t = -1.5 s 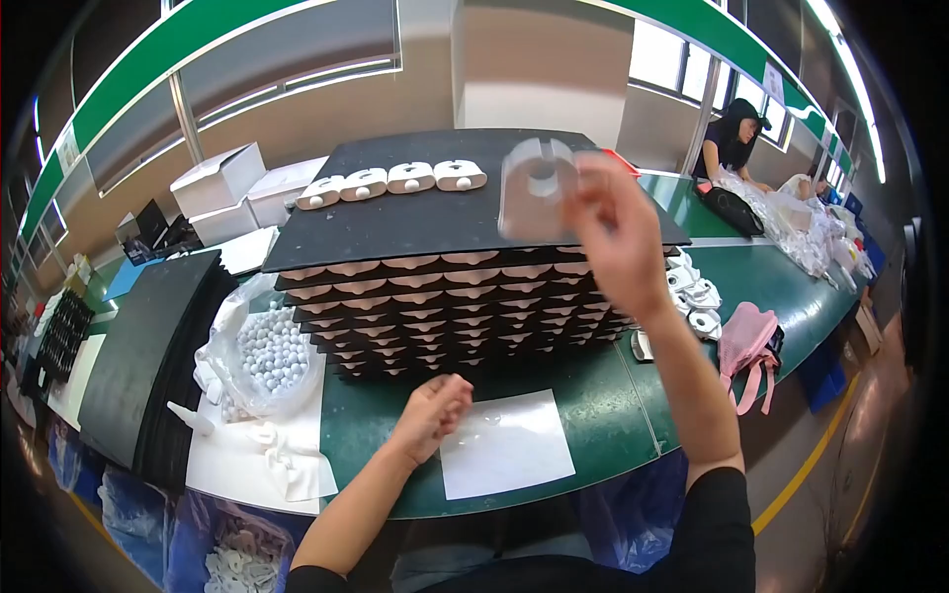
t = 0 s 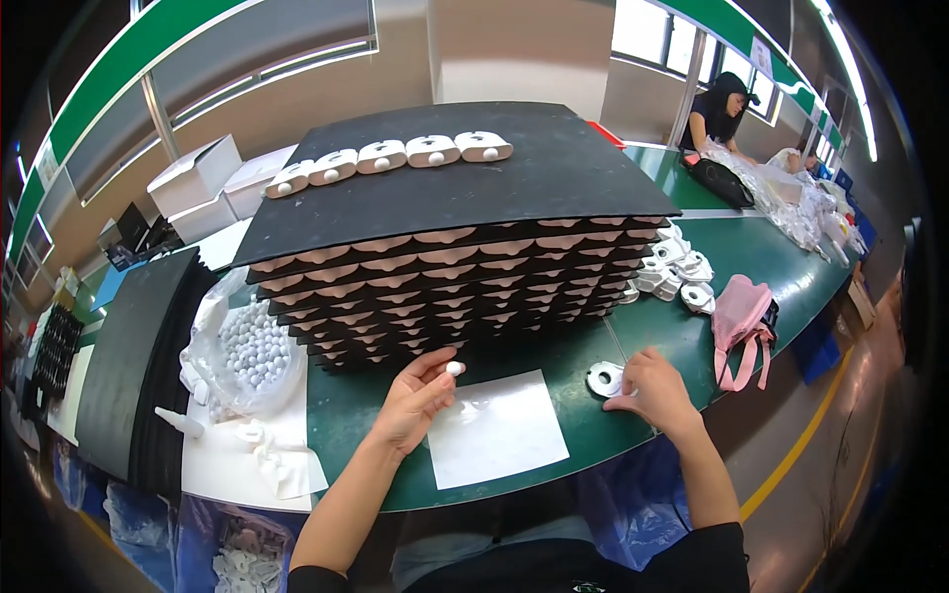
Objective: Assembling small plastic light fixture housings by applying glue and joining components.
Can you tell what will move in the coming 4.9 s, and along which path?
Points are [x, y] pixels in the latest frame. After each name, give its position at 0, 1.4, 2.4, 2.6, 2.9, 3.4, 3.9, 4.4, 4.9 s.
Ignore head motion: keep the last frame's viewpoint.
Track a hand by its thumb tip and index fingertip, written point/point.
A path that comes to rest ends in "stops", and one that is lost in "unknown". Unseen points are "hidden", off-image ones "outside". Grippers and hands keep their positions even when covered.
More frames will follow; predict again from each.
white plastic housing: [603, 380] [495, 395] [521, 373] [521, 373] [518, 384] [551, 107] [533, 146] stops
small white ball knob: [455, 368] [451, 364] [483, 388] [484, 389] [484, 413] [518, 281] [545, 151] stops
left hand: [451, 374]/[456, 354] [444, 366]/[457, 362] [482, 396]/[486, 382] [483, 398]/[485, 381] [489, 426]/[485, 401] [435, 365]/[457, 367] [418, 354]/[448, 362] [320, 334]/[327, 318] [303, 327]/[268, 325]
right hand: [616, 401]/[633, 392] [515, 395]/[512, 387] [531, 373]/[520, 365] [530, 373]/[519, 365] [523, 388]/[513, 382] [573, 99]/[577, 89] [589, 108]/[579, 107] [652, 306]/[651, 287] [665, 299]/[674, 292]

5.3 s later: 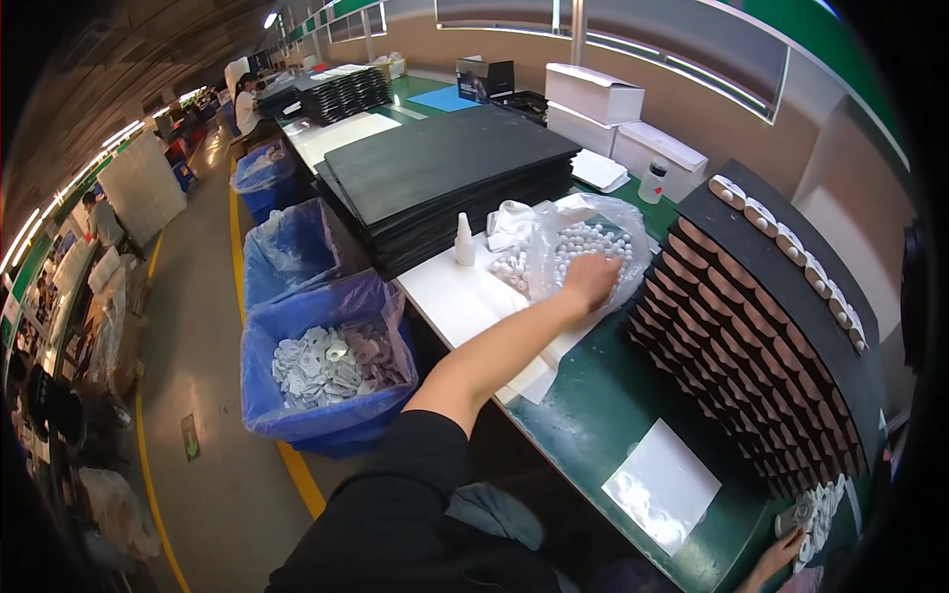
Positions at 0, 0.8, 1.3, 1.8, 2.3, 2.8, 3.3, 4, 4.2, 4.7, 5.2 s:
white plastic housing: [790, 522] [790, 525] [680, 459] [680, 461] [703, 467] [724, 467] [716, 466] [746, 449] [889, 354] [869, 355] [869, 355]
handful of small white ball knobs: hidden [616, 354] [679, 415] [679, 419] [679, 427] [693, 432] [693, 434] [693, 428] [671, 418] [670, 414] [674, 423]
left hand: [613, 272]/[611, 268] [638, 329]/[648, 333] [710, 395]/[710, 400] [706, 397]/[708, 401] [705, 421]/[711, 413] [704, 450]/[709, 441] [700, 455]/[704, 447] [706, 449]/[699, 441] [697, 397]/[696, 406] [691, 394]/[699, 399] [701, 398]/[699, 412]
right hand: [799, 527]/[805, 525] [786, 534]/[790, 532] [693, 473]/[696, 465] [695, 473]/[700, 466] [711, 473]/[717, 464] [730, 473]/[732, 460] [724, 473]/[727, 459] [765, 465]/[776, 451] unknown

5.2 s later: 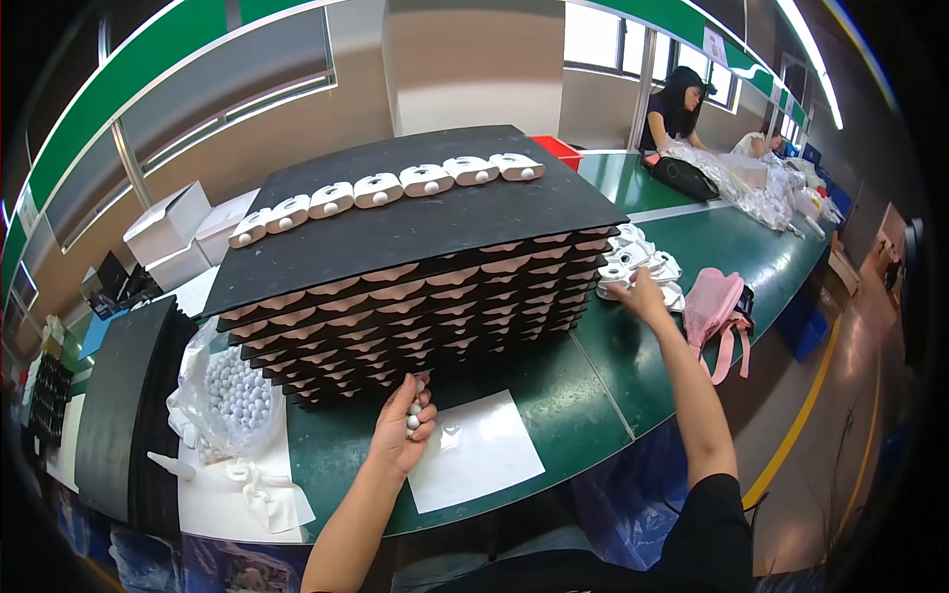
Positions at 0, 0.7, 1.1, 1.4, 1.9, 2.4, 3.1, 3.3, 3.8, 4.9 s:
white plastic housing: [614, 286] [602, 358] [583, 388] [565, 400] [470, 408] [465, 415] [498, 381] [500, 376] [490, 386] [554, 165]
left hand: [407, 378]/[424, 384] [421, 392]/[423, 382] [412, 381]/[422, 380] [430, 391]/[437, 374] [408, 374]/[419, 378] [419, 379]/[424, 370] [441, 394]/[441, 379] [463, 408]/[459, 391] [475, 425]/[457, 417] [396, 382]/[412, 378]
right hand: [614, 287]/[637, 276] [610, 378]/[607, 370] [598, 372]/[617, 362] [571, 404]/[583, 370] [490, 410]/[485, 403] [485, 414]/[483, 405] [506, 386]/[496, 375] [508, 383]/[497, 373] [500, 392]/[491, 383] [571, 148]/[572, 158]

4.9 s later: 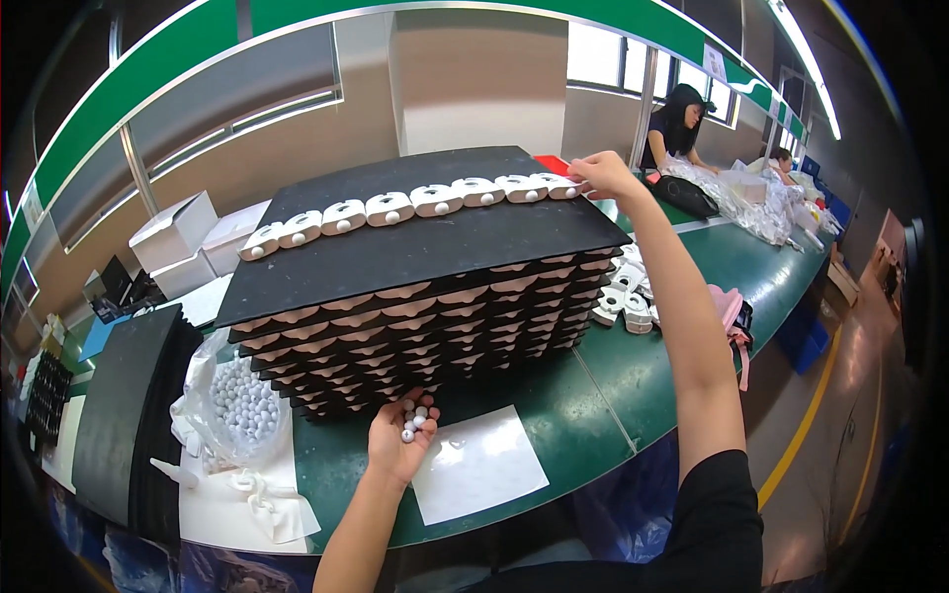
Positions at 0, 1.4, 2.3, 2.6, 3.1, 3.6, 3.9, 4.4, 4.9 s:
white plastic housing: hidden [518, 392] [465, 437] [492, 409] [505, 394] [502, 406] [413, 385] [251, 282] [250, 285]
handful of small white ball knobs: [414, 423] [420, 427] [416, 428] [420, 427] [434, 426] [445, 431] [432, 425] [423, 418] [423, 423]
left hand: [402, 396]/[418, 392] [417, 393]/[427, 393] [418, 392]/[428, 386] [438, 402]/[443, 388] [462, 411]/[466, 408] [474, 424]/[470, 434] [441, 394]/[451, 404] [412, 397]/[424, 384] [411, 391]/[424, 391]
right hand: [575, 169]/[575, 178] [540, 396]/[536, 383] [485, 435]/[483, 425] [497, 415]/[493, 406] [510, 398]/[502, 389] [503, 408]/[503, 403] [443, 375]/[431, 358] [263, 262]/[272, 262] [389, 311]/[378, 294]

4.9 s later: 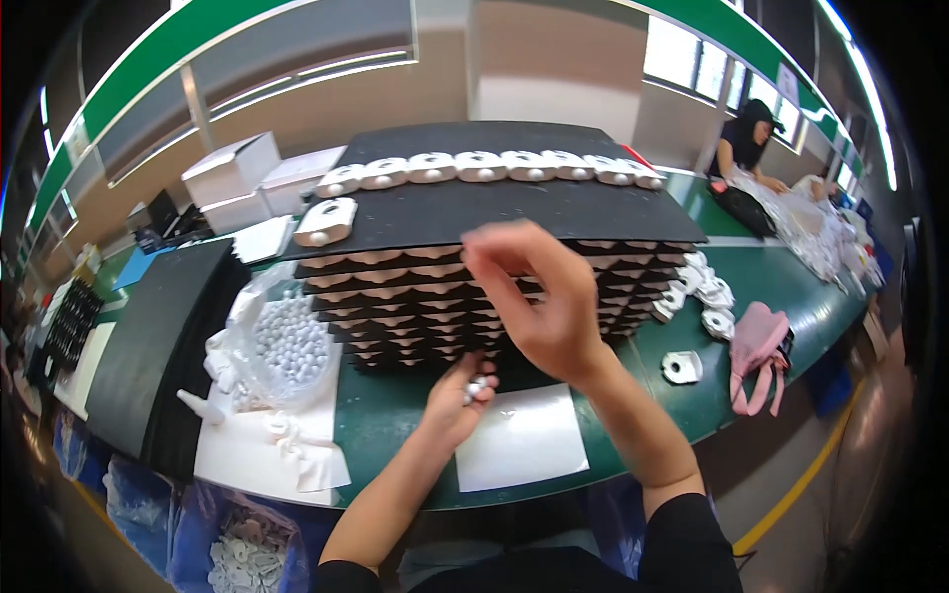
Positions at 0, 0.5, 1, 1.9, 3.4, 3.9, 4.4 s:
white plastic housing: [682, 368] [677, 370] [561, 385] [517, 406] [532, 362] [388, 208] [377, 212]
left hand: [469, 354]/[481, 356] [470, 351]/[488, 355] [480, 356]/[488, 359] [480, 356]/[489, 350] [525, 401]/[495, 402] [479, 363]/[473, 352] [456, 349]/[471, 353]
right hand: [486, 264]/[480, 245] [687, 387]/[683, 367] [583, 392]/[577, 383] [539, 407]/[537, 399] [546, 370]/[540, 360] [402, 186]/[411, 190] [643, 201]/[644, 175]

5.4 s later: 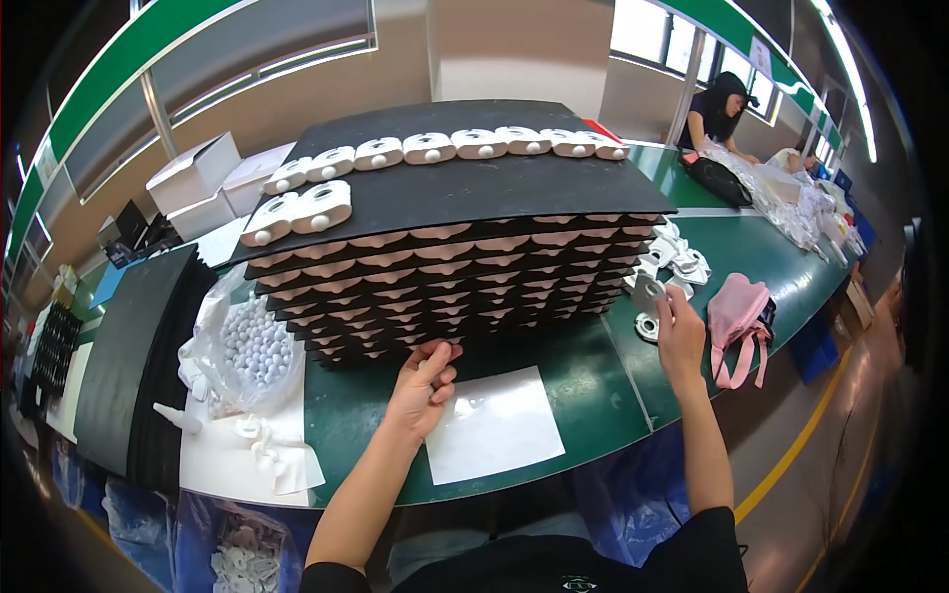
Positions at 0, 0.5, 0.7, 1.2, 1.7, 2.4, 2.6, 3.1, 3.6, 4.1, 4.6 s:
white plastic housing: [648, 294] [490, 383] [485, 388] [480, 397] [533, 354] [523, 382] [503, 379] [387, 189] [377, 194] stops
white plastic housing: [648, 326] [648, 326] [648, 326] [648, 326] [648, 326] [648, 326] [648, 326] [648, 326] [648, 326] [652, 333] [539, 368]
handful of small white ball knobs: [434, 382] [431, 385] [431, 385] [433, 383] [447, 374] [463, 393] [456, 386] [436, 373] [438, 383] stops
left hand: [443, 348]/[441, 345] [442, 344]/[446, 337] [443, 347]/[446, 337] [441, 344]/[449, 336] [479, 367]/[478, 360] [493, 413]/[479, 406] [485, 402]/[467, 398] [431, 341]/[447, 345] [437, 343]/[450, 349] [446, 347]/[459, 348] [445, 348]/[452, 343]
right hand: [661, 303]/[663, 294] [509, 388]/[503, 379] [504, 391]/[501, 382] [504, 397]/[500, 385] [536, 361]/[528, 350] [520, 383]/[517, 378] [514, 371]/[510, 363] [401, 159]/[405, 160] [654, 199]/[654, 182] [662, 344]/[661, 320] [560, 373]/[554, 366]

